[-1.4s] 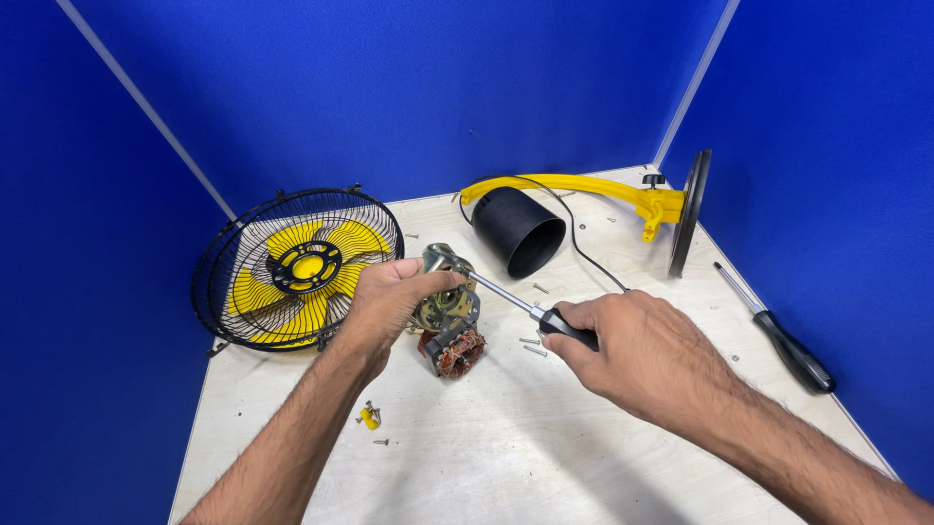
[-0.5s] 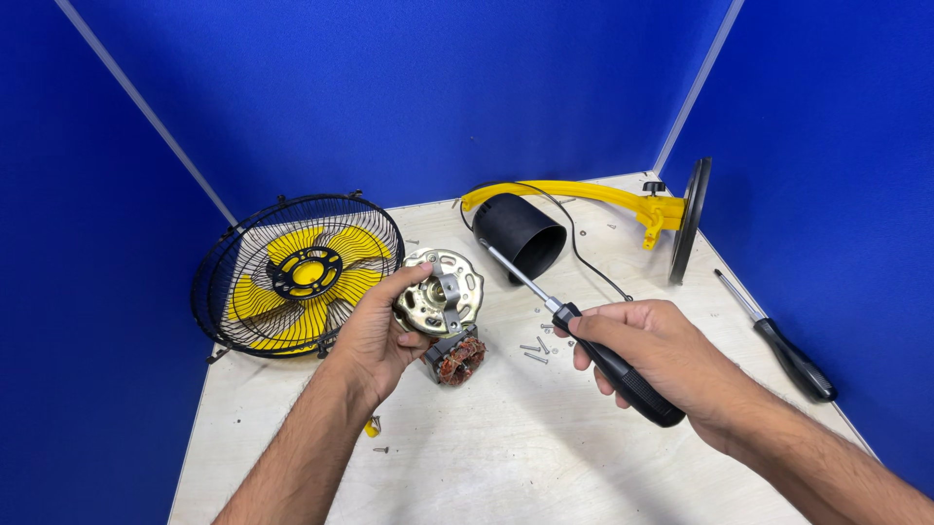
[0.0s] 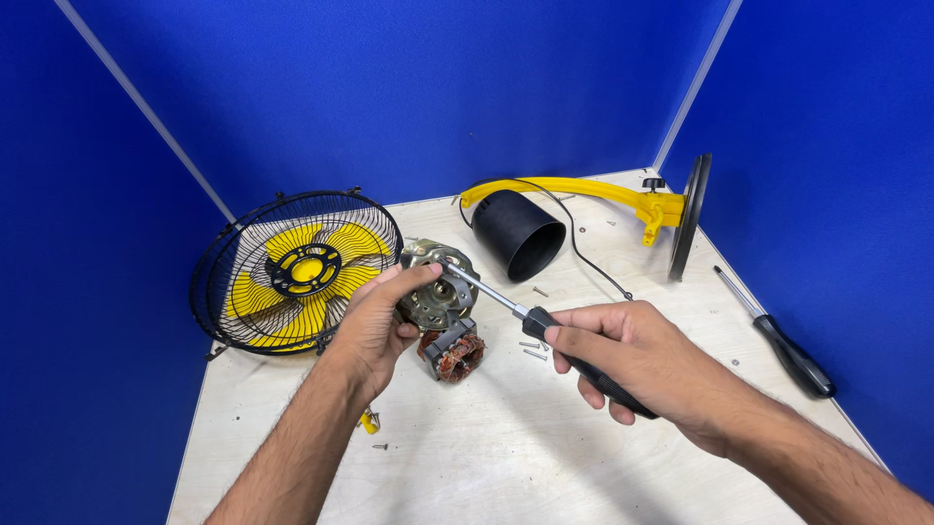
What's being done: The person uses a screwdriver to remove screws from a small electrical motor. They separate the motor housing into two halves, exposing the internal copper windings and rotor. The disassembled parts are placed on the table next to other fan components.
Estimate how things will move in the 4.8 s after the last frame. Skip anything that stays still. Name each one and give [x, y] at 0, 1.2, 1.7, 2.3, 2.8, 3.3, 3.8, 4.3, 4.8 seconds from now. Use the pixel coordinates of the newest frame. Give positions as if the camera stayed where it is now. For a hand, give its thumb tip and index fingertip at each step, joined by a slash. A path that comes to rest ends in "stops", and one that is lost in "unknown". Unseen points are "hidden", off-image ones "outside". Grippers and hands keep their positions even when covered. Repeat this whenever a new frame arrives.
metal motor end cover with bracket: [436, 287] [442, 280] [477, 273] [476, 272] [476, 269] [471, 268] [458, 268] stops
screwdriver with matte black handle: [552, 331] [573, 335] [624, 331] [588, 283] stops
screwdriver with glossy ribbed black handle: [775, 332] [775, 332] [775, 332] [772, 328] [738, 331] [687, 329] [589, 320] [575, 320] [579, 331]
left hand: [435, 271]/[435, 279] [453, 274]/[451, 277] [484, 266]/[486, 266] [484, 261]/[484, 263] [482, 259]/[482, 260] [476, 255]/[476, 257] [461, 255]/[461, 260] [464, 253]/[465, 251] [466, 269]/[465, 272]
right hand: [543, 332]/[559, 377] [567, 332]/[570, 368] [609, 346]/[620, 349] [752, 343]/[765, 315] [733, 343]/[733, 321] [682, 317]/[662, 324] [566, 316]/[559, 345] [553, 307]/[547, 340] [554, 306]/[535, 349]

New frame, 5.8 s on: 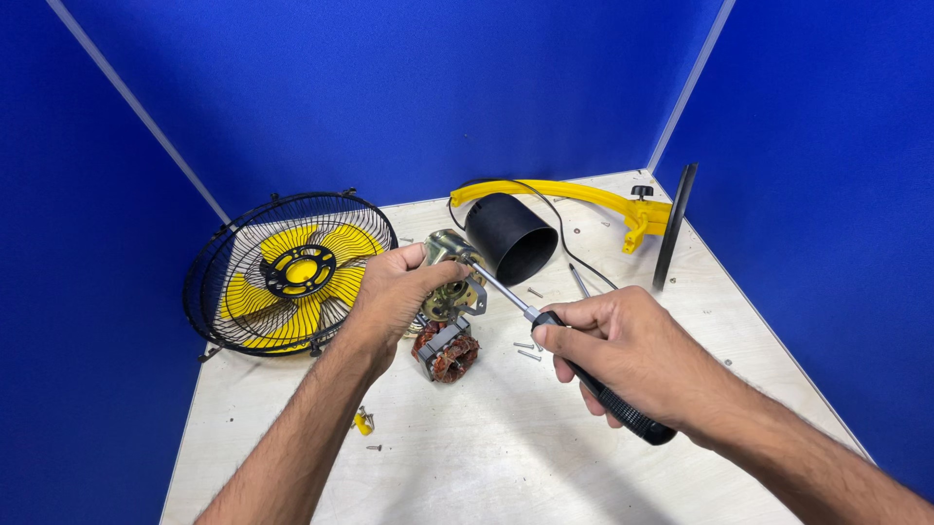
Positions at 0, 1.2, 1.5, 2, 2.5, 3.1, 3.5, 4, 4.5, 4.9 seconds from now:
metal motor end cover with bracket: [451, 277] [483, 300] [515, 319] [572, 367] [612, 369] [607, 326] stops
screwdriver with matte black handle: [581, 286] [581, 286] [581, 286] [581, 286] [581, 286] [642, 315] stops
screwdriver with glossy ribbed black handle: [566, 341] [682, 365] [672, 362] stops
stator with copper windings: [445, 350] [445, 350] [445, 350] [445, 350] [445, 350] [448, 342] [456, 334] [440, 348] [420, 353] [404, 366]
left hand: [461, 274]/[461, 278] [480, 279]/[476, 287] [516, 303]/[515, 309] [546, 363]/[540, 364] [512, 380]/[512, 374] [467, 357]/[422, 314] [464, 372]/[426, 327] [462, 382]/[439, 343] [458, 385]/[432, 342] [455, 389]/[421, 338]
right hand: [532, 332]/[553, 376] [676, 376]/[690, 352] [629, 330]/[631, 325] [599, 355]/[601, 366] [623, 359]/[637, 366] [630, 296]/[638, 304] [570, 357]/[559, 352] [468, 378]/[465, 389] [469, 376]/[465, 386] [461, 379]/[463, 386]

